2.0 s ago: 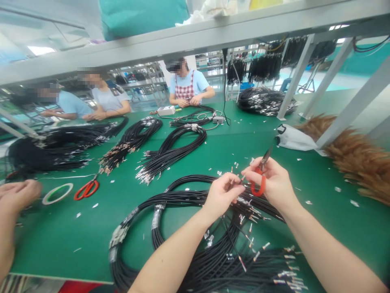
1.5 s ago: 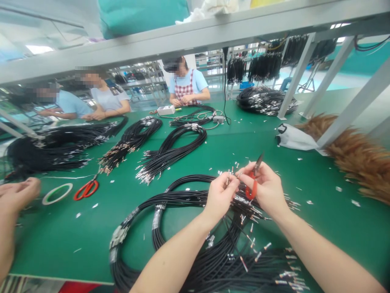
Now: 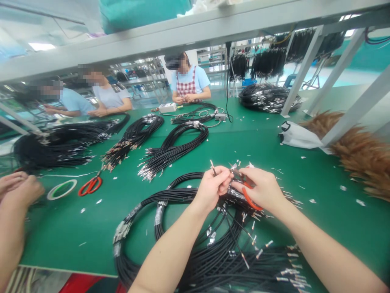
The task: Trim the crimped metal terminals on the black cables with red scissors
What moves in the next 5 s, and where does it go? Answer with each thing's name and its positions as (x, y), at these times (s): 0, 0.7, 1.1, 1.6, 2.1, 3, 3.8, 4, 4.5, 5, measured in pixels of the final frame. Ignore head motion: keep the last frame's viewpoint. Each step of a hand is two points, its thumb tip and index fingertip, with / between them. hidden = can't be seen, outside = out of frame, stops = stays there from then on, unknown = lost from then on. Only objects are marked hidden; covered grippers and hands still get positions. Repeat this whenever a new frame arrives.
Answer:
red-handled scissors: (246, 188) (246, 184) (261, 181) (257, 179) (257, 179) (245, 188) (247, 185) (248, 191) (250, 193) (259, 173)
black cable with metal terminals: (225, 179) (223, 176) (235, 179) (234, 178) (235, 179) (230, 178) (226, 179) (220, 177) (221, 178) hidden
left hand: (231, 170)/(230, 177) (227, 168)/(227, 174) (239, 176)/(237, 183) (241, 180)/(235, 183) (240, 178)/(238, 185) (235, 172)/(231, 171) (228, 169)/(227, 175) (222, 168)/(220, 172) (223, 175)/(218, 177) (251, 191)/(245, 191)
right hand: (236, 184)/(238, 175) (236, 181)/(239, 175) (244, 174)/(247, 169) (243, 173)/(247, 169) (243, 173)/(248, 169) (230, 192)/(238, 178) (234, 187)/(239, 183) (233, 192)/(242, 195) (241, 182)/(240, 199) (247, 177)/(248, 165)

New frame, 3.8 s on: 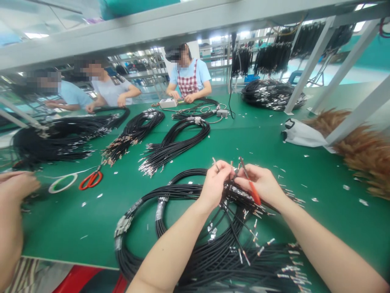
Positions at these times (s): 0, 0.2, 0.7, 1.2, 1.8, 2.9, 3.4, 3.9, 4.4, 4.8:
red-handled scissors: (250, 182) (250, 189) (253, 190) (263, 171) (255, 178) (248, 184) (252, 179) (260, 176) stops
black cable with metal terminals: hidden hidden hidden (241, 186) (237, 175) (227, 172) (223, 168) (239, 172) stops
left hand: (231, 166)/(230, 173) (225, 165)/(222, 169) (225, 172)/(220, 174) (254, 189)/(248, 189) (255, 188)/(241, 183) (232, 166)/(231, 171) (229, 164)/(228, 169) (244, 176)/(240, 180) (241, 174)/(238, 176) (244, 177)/(242, 180)
right hand: (236, 184)/(241, 180) (235, 189)/(244, 193) (244, 180)/(242, 196) (250, 175)/(252, 163) (241, 182)/(242, 173) (236, 182)/(242, 173) (239, 179)/(244, 171) (244, 173)/(249, 170) (245, 170)/(250, 164) (244, 170)/(248, 167)

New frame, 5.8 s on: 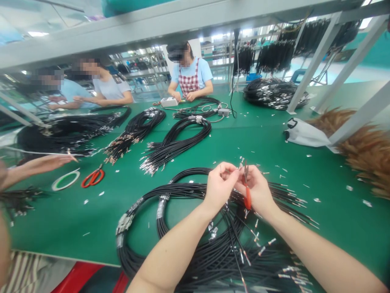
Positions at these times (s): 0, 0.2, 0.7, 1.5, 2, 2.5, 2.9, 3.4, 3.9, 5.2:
red-handled scissors: (247, 188) (248, 187) (252, 182) (256, 190) (256, 190) (270, 169) (264, 170) (262, 169) (257, 175) (250, 181)
black cable with metal terminals: (238, 172) (237, 172) (230, 173) (225, 172) (225, 173) hidden hidden hidden hidden hidden
black cable with metal terminals: hidden hidden hidden hidden hidden (239, 170) (244, 175) (244, 173) (239, 171) (227, 166)
left hand: (239, 169)/(237, 172) (237, 170)/(235, 175) (231, 167)/(229, 173) (229, 169)/(224, 171) (230, 169)/(226, 172) (247, 179)/(238, 177) (251, 180)/(243, 181) (249, 178)/(245, 183) (246, 175)/(242, 179) (230, 163)/(229, 167)
right hand: (232, 186)/(240, 175) (233, 184)/(242, 173) (236, 180)/(238, 180) (243, 183)/(242, 196) (245, 180)/(242, 195) (254, 171)/(257, 159) (250, 170)/(254, 164) (251, 169)/(253, 161) (244, 172)/(250, 167) (239, 179)/(240, 171)

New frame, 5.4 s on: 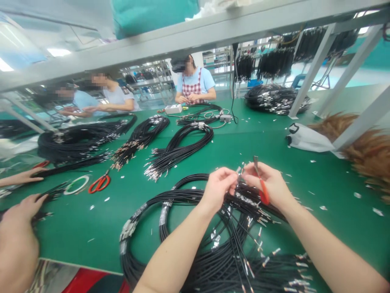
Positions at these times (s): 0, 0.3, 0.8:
left hand: (237, 174)/(235, 177) (246, 180)/(244, 184) (241, 179)/(236, 182)

